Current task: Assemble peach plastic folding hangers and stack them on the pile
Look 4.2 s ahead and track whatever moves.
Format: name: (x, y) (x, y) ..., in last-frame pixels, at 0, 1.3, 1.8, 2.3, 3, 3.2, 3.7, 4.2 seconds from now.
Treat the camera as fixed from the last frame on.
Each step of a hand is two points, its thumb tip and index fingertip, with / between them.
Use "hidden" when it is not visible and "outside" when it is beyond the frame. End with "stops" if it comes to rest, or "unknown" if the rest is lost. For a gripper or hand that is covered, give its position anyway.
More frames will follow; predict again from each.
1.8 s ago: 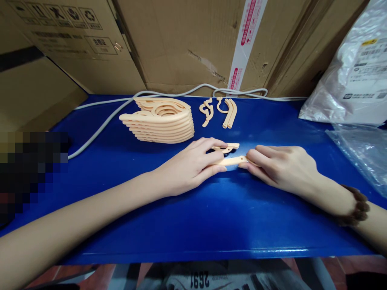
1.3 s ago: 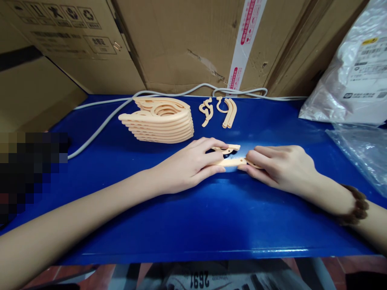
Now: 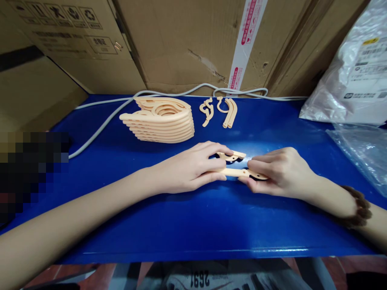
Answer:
peach folding hanger: (232, 168) (230, 156) stops
left hand: (226, 176)/(223, 179) (226, 166)/(222, 169) (227, 166)/(226, 166) (225, 164)/(223, 167) (226, 166)/(224, 168) (226, 166)/(222, 170) (226, 164)/(224, 167) (226, 164)/(226, 166)
right hand: (243, 176)/(262, 178) (239, 162)/(251, 169) (242, 165)/(255, 169) (240, 159)/(256, 167) (241, 160)/(255, 170) (244, 164)/(259, 171) (240, 157)/(257, 164) (240, 161)/(251, 167)

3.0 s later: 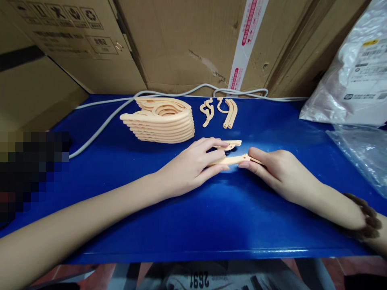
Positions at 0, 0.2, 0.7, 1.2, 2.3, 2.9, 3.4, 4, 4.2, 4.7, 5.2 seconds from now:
right hand: (241, 160)/(256, 171) (244, 164)/(259, 171) (241, 157)/(257, 165) (240, 162)/(252, 167) (241, 161)/(255, 170) (242, 165)/(256, 167) (242, 165)/(256, 168) stops

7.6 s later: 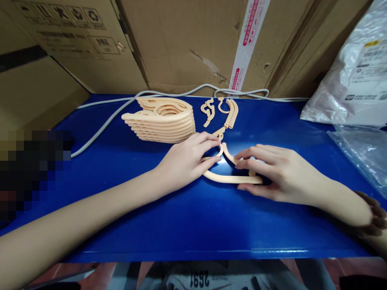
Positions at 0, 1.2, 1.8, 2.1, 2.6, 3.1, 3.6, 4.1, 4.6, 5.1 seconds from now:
peach folding hanger: (224, 167) (220, 166) (219, 159) (218, 160) (220, 161) (228, 164) (230, 162) (224, 166) (222, 168) (215, 148)
left hand: (219, 157)/(222, 145) (217, 155)/(222, 144) (217, 158)/(226, 148) (213, 157)/(226, 152) (212, 155)/(228, 149) (213, 161)/(232, 149) (217, 174)/(232, 149) (228, 184)/(231, 148) (224, 184)/(234, 144) (215, 170)/(237, 107)
right hand: (242, 185)/(238, 171) (242, 191)/(226, 185) (243, 167)/(231, 163) (243, 166)/(231, 159) (243, 161)/(236, 155) (245, 159)/(240, 154) (240, 165)/(236, 154) (237, 190)/(223, 160) (248, 161)/(241, 138) (259, 145)/(244, 149)

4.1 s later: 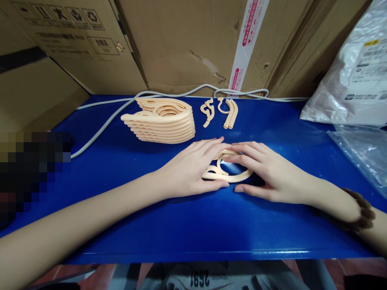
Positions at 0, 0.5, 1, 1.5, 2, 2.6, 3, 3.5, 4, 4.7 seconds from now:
peach folding hanger: (224, 167) (221, 169) (215, 149) (222, 160) (193, 113) (158, 105) stops
left hand: (228, 184)/(231, 149) (224, 184)/(234, 144) (214, 171)/(236, 107) (222, 184)/(241, 137) (188, 139)/(202, 74) (151, 111)/(167, 79) (153, 116)/(169, 85) (160, 118)/(168, 83) (158, 121)/(167, 84) (217, 174)/(224, 150)
right hand: (237, 190)/(223, 161) (248, 161)/(241, 138) (258, 145)/(243, 150) (250, 156)/(253, 167) (255, 143)/(243, 141) (241, 167)/(234, 156) (241, 167)/(234, 156) (241, 168)/(234, 156) (241, 167)/(234, 156) (238, 167)/(231, 143)

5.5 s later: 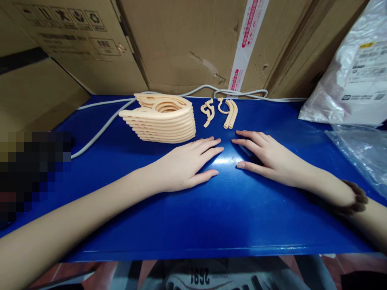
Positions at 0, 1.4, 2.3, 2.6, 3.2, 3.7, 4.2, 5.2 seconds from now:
peach hanger hook: (220, 106) (224, 130) (228, 139) (228, 139) (229, 136) (232, 137) (239, 127) (261, 121)
curved peach hanger arm: (230, 114) (229, 141) (236, 152) (236, 151) (226, 160) (223, 159) (224, 162) (221, 163)
curved peach hanger arm: (234, 115) (236, 139) (245, 166) stops
small peach hanger clips: (207, 112) (213, 135) (213, 132) stops
right hand: (239, 167)/(230, 142) (220, 152)/(211, 135) (237, 148)/(231, 139) (241, 145)/(232, 135) (240, 143)/(227, 134) (242, 140)/(240, 138) (247, 132)/(248, 134) (259, 139)/(260, 138)

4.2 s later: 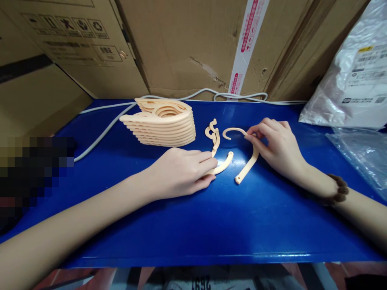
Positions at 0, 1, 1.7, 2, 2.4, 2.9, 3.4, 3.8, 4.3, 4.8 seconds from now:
peach hanger hook: (238, 130) (260, 125) (255, 132) (249, 135) (246, 137) (244, 137) (246, 136) (252, 134) (246, 140) (240, 144)
curved peach hanger arm: (250, 164) (250, 164) (254, 165) (246, 150) (243, 151) (241, 149) stops
left hand: (213, 172)/(207, 172) (207, 172)/(204, 174) (207, 173)/(204, 175) (207, 171)/(203, 173) (207, 170)/(203, 171) (207, 170)/(204, 171) (206, 171)/(203, 172) (205, 170)/(203, 172) (203, 172)/(202, 173) (219, 173)/(211, 169)
right hand: (247, 135)/(247, 137) (258, 142)/(259, 142) (245, 153)/(259, 148) (250, 150)/(252, 151) (247, 148)/(251, 152) (245, 146)/(253, 152) (242, 146)/(253, 150) (249, 139)/(260, 150) (245, 143)/(238, 154) (236, 155)/(225, 158)

